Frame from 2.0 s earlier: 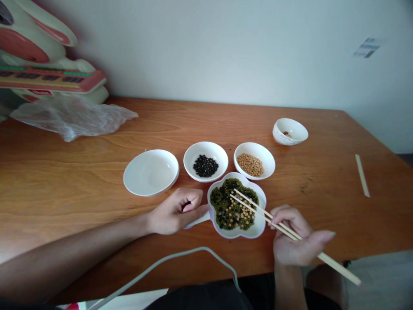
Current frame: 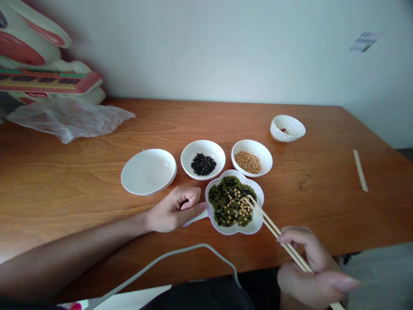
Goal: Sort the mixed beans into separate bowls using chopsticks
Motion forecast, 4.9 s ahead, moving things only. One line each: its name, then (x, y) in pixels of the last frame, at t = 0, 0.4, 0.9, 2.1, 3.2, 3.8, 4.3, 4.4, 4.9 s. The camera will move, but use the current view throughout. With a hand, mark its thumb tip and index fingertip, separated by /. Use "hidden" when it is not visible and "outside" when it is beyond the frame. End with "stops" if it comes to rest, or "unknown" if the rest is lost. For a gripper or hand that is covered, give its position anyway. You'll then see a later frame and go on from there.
pair of wooden chopsticks: (292, 252) (290, 249) (292, 249) (292, 246) (298, 246) stops
right hand: (360, 297)/(280, 243) (337, 271)/(276, 238) (350, 282)/(282, 238) (351, 273)/(279, 236) (342, 251)/(280, 233) (341, 252)/(282, 237) (341, 252)/(281, 231) stops

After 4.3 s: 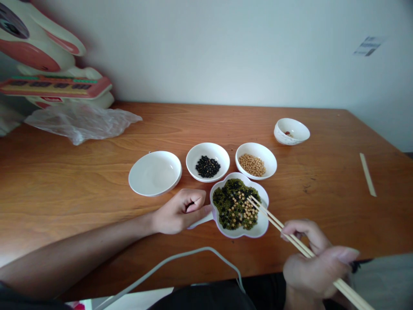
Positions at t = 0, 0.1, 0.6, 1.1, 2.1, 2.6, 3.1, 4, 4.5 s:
pair of wooden chopsticks: (303, 249) (304, 250) (304, 249) (300, 251) (305, 250) (304, 250) (326, 244) (311, 249) (314, 251)
right hand: (350, 257)/(287, 235) (351, 258)/(286, 235) (350, 257)/(286, 235) (336, 246)/(280, 236) (347, 251)/(282, 235) (349, 255)/(286, 240) outside/(314, 237) (349, 242)/(283, 232) (349, 244)/(283, 233)

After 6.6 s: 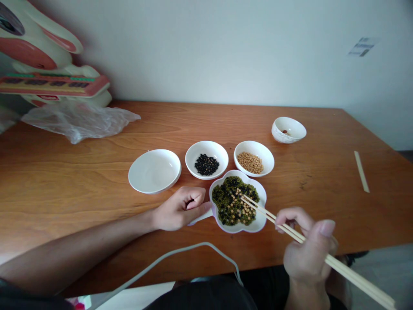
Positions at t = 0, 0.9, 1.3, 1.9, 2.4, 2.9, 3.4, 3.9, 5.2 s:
right hand: (331, 226)/(277, 229) (345, 240)/(281, 231) (325, 223)/(277, 227) (306, 220)/(278, 229) (318, 220)/(279, 227) (330, 236)/(277, 231) (330, 237)/(277, 233) (342, 246)/(279, 232) (344, 247)/(279, 232)

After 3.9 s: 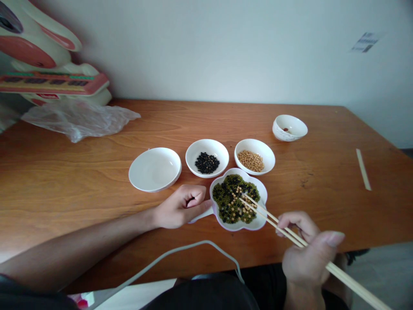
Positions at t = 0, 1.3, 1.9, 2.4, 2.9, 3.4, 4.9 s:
pair of wooden chopsticks: (306, 247) (308, 246) (308, 246) (329, 241) (321, 226) (297, 223) (304, 204)
right hand: (344, 243)/(280, 229) (346, 244)/(280, 229) (343, 242)/(282, 229) outside/(312, 229) (383, 232)/(317, 221) (321, 209)/(296, 215) (313, 186)/(303, 201)

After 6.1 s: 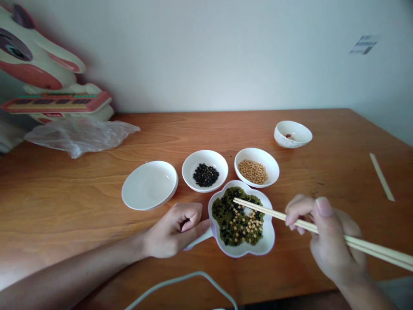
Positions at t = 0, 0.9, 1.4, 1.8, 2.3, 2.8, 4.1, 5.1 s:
pair of wooden chopsticks: (316, 229) (313, 231) (314, 234) (317, 237) (331, 241) (319, 250) (329, 253) (326, 250)
right hand: (320, 206)/(290, 226) (312, 212)/(290, 230) (310, 210)/(287, 230) (319, 214)/(288, 234) (357, 220)/(307, 247) (321, 229)/(289, 248) (350, 232)/(309, 263) (402, 247)/(314, 257)

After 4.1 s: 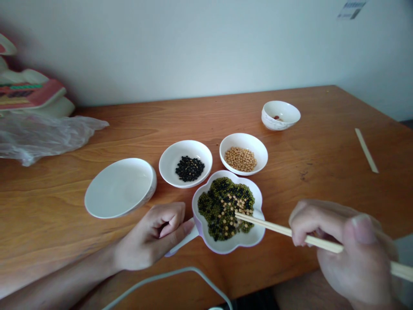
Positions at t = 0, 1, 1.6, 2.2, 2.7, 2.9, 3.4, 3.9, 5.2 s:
pair of wooden chopsticks: (324, 245) (321, 241) (319, 227) (324, 223) (324, 221) (321, 218) (317, 219) (321, 222) (318, 238)
right hand: (348, 219)/(302, 255) outside/(308, 247) (370, 200)/(295, 233) (365, 190)/(296, 230) (355, 187)/(292, 227) (353, 182)/(291, 224) (343, 183)/(285, 225) (348, 184)/(290, 228) (345, 204)/(283, 245)

